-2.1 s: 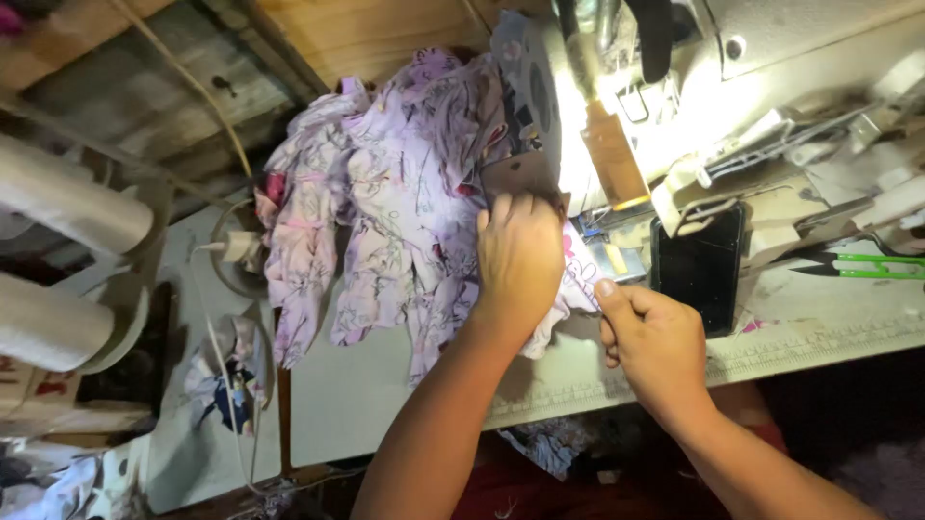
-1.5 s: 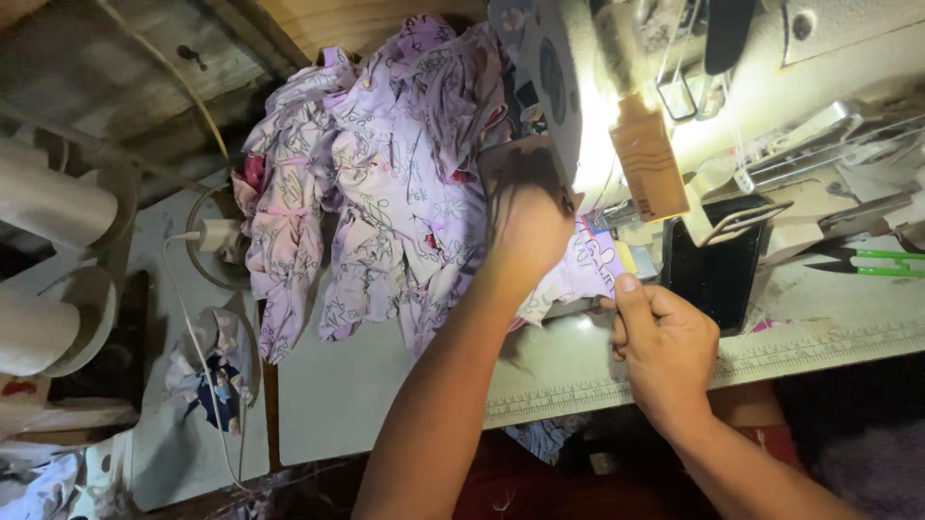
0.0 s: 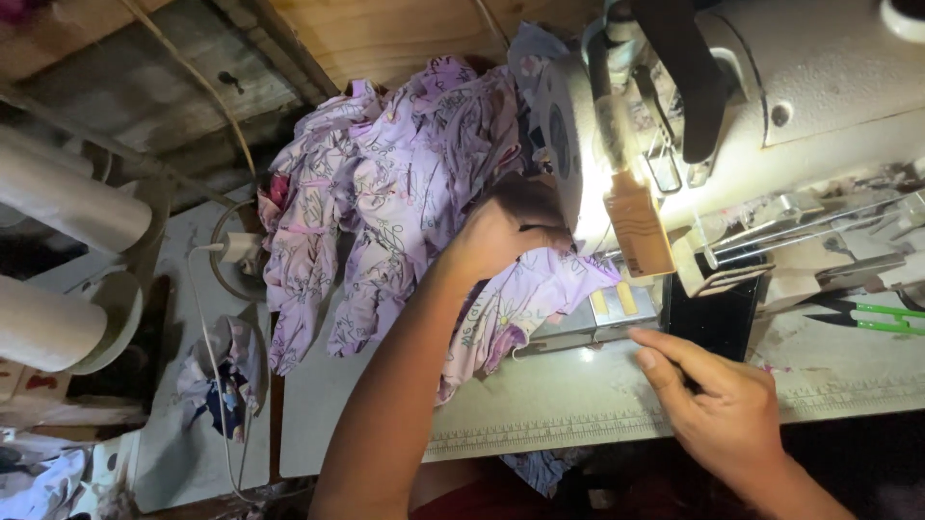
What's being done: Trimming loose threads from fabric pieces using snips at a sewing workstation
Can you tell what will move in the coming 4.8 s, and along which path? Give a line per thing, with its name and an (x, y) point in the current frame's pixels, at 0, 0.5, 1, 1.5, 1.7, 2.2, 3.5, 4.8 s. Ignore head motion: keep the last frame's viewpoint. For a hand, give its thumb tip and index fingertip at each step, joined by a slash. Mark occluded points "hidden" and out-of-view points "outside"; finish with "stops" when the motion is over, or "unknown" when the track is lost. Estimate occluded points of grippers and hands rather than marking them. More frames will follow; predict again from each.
lilac floral printed garment: (517, 300) (544, 327) (518, 326) (532, 313) (543, 308) (553, 305) (509, 307) (515, 309)
left hand: (575, 246)/(568, 247) (585, 290)/(569, 285) (477, 397)/(461, 357) (589, 332)/(597, 315) (617, 328)/(616, 322) (602, 301)/(587, 296) (604, 305)/(588, 301) (614, 308)/(596, 310)
right hand: (647, 354)/(641, 332) (621, 318)/(588, 273) (586, 333)/(591, 345) (605, 355)/(603, 369) (601, 351)/(604, 380) (611, 333)/(595, 346) (604, 326)/(591, 323) (620, 335)/(615, 315)

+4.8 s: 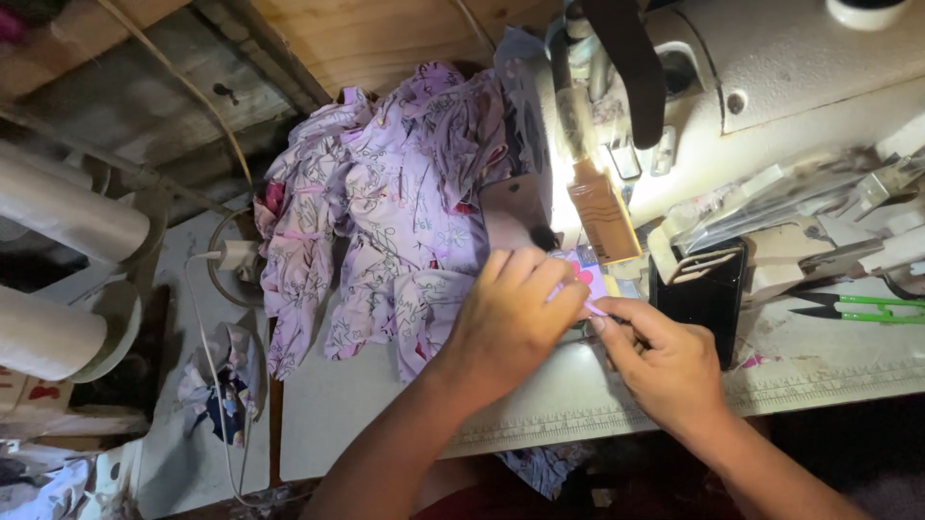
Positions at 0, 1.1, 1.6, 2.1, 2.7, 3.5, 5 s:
green thread snips: (864, 309) (864, 309) (864, 309) (810, 318) (569, 326) (593, 351) hidden
lilac floral printed garment: (499, 300) (454, 304) (449, 238) (412, 329) (422, 324) (437, 346) (470, 365)
left hand: (590, 294)/(574, 298) (575, 240)/(550, 247) (483, 195)/(475, 176) (488, 315)/(483, 322) (480, 343)/(484, 361) (510, 384)/(504, 381) (509, 388)/(497, 392)

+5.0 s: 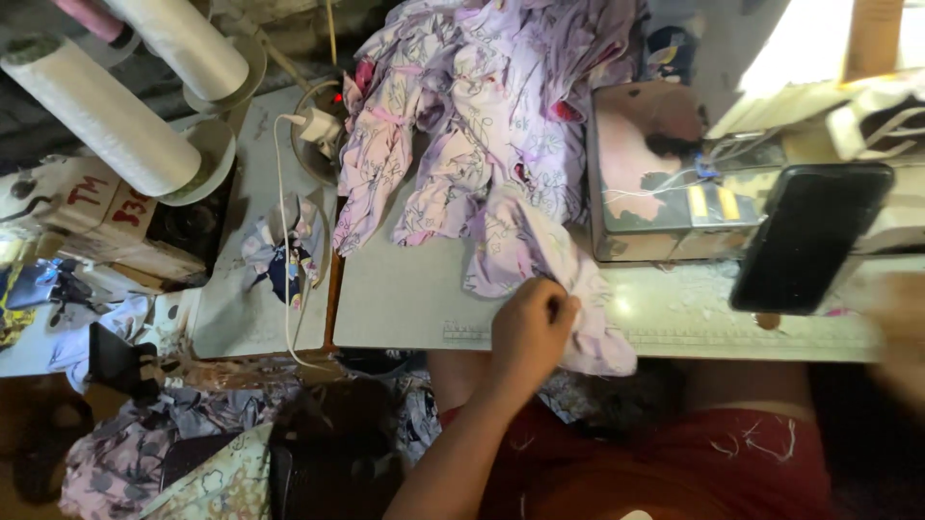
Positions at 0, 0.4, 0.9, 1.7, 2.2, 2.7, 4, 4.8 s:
lilac floral printed garment: (542, 274) (548, 428) (552, 323) (516, 290) (520, 286) (524, 304) (606, 283) (641, 265)
left hand: (578, 302)/(564, 305) (515, 431)/(509, 377) (443, 230)/(490, 184) (608, 330)/(602, 327) (558, 306)/(559, 299) (572, 347)/(573, 312) (623, 147)/(629, 144) (682, 153)/(667, 145)
right hand: (827, 347)/(807, 310) (601, 358)/(584, 331) (677, 325)/(673, 319) (654, 315)/(629, 326) (636, 287)/(621, 306) (623, 349)/(614, 343) (666, 271)/(678, 316) (701, 294)/(686, 311)

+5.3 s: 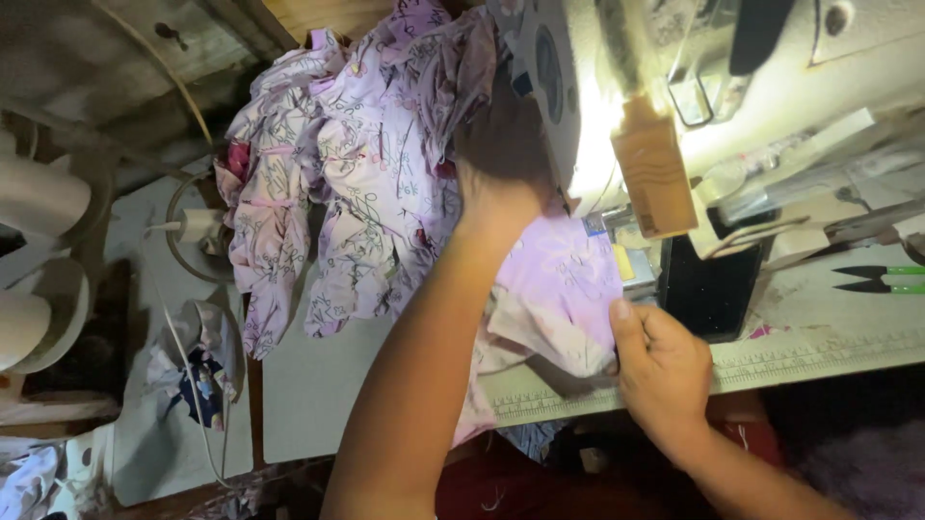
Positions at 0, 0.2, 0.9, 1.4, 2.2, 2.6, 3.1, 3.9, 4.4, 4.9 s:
lilac floral printed garment: (546, 303) (540, 298) (420, 364) (424, 371) (550, 484) (522, 386) (504, 377) (497, 358) (526, 358) (511, 370)
left hand: (546, 156)/(534, 110) (505, 133)/(505, 119) outside (336, 399)/(358, 385) outside outside (383, 490)/(366, 468) (352, 447)/(352, 402) (384, 486)/(392, 502) (371, 482)/(374, 474)
right hand: (622, 307)/(621, 352) (630, 281)/(613, 344) (349, 340)/(345, 335) (378, 431)/(385, 381) (649, 334)/(647, 329) (631, 306)/(595, 317) (616, 334)/(609, 357) (606, 328)/(596, 345) (602, 317)/(582, 325) (601, 308)/(587, 340)

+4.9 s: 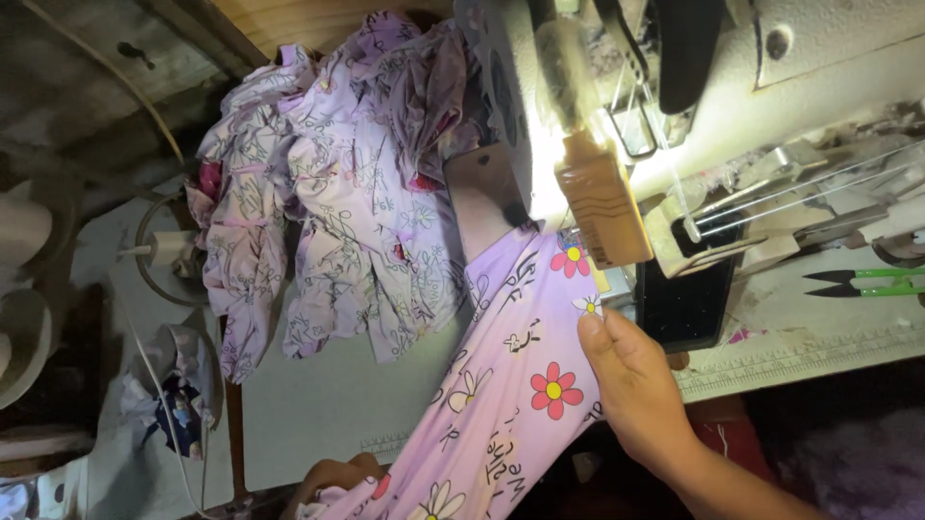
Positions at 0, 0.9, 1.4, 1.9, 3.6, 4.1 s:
green thread snips: (869, 282) (869, 282) (869, 282) (869, 282) (846, 292) (700, 328)
lilac floral printed garment: (499, 383) (474, 377) (485, 372) (455, 358) (492, 270) (472, 382)
left hand: (361, 503)/(364, 494) (326, 484)/(333, 474) unknown
right hand: (585, 319)/(573, 352) (591, 323)/(580, 344) (592, 320)/(583, 345) (597, 320)/(588, 346) (848, 301)/(831, 283) (668, 315)/(672, 285)

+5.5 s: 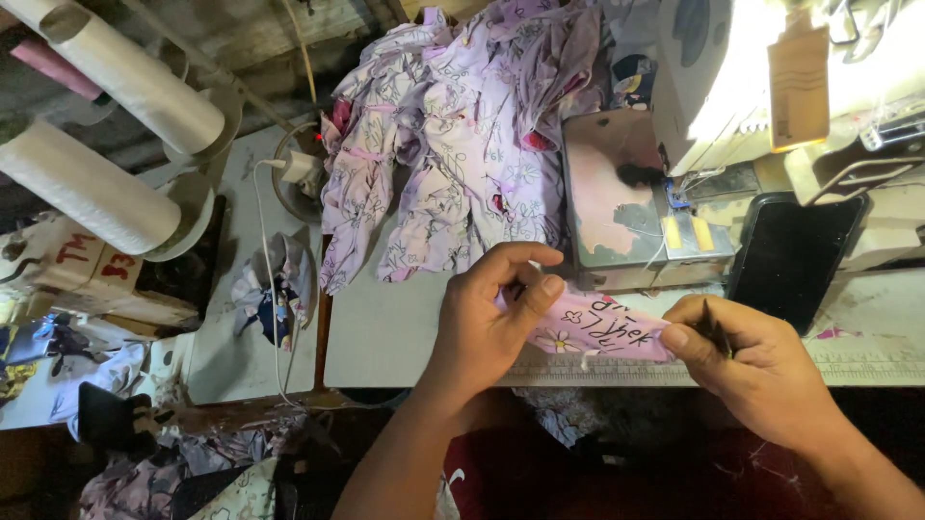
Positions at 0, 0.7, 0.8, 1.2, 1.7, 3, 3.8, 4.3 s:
green thread snips: (718, 337) (727, 313) (751, 323) (741, 323) (736, 316) (738, 329) hidden hidden
lilac floral printed garment: (585, 325) (612, 282) (624, 283) (631, 271) (629, 266) (633, 267) (617, 247) (616, 253)
left hand: (555, 284)/(557, 263) (618, 160)/(608, 173) (647, 185)/(629, 180) (656, 174)/(664, 141) (646, 173)/(656, 142) (638, 163)/(654, 118) (636, 163)/(637, 158) (674, 174)/(640, 183)
right hand: (667, 333)/(670, 353) (682, 300)/(678, 316) (703, 313)/(699, 330) (694, 325)/(687, 330) (690, 321)/(685, 328) (689, 336)/(683, 336) unknown

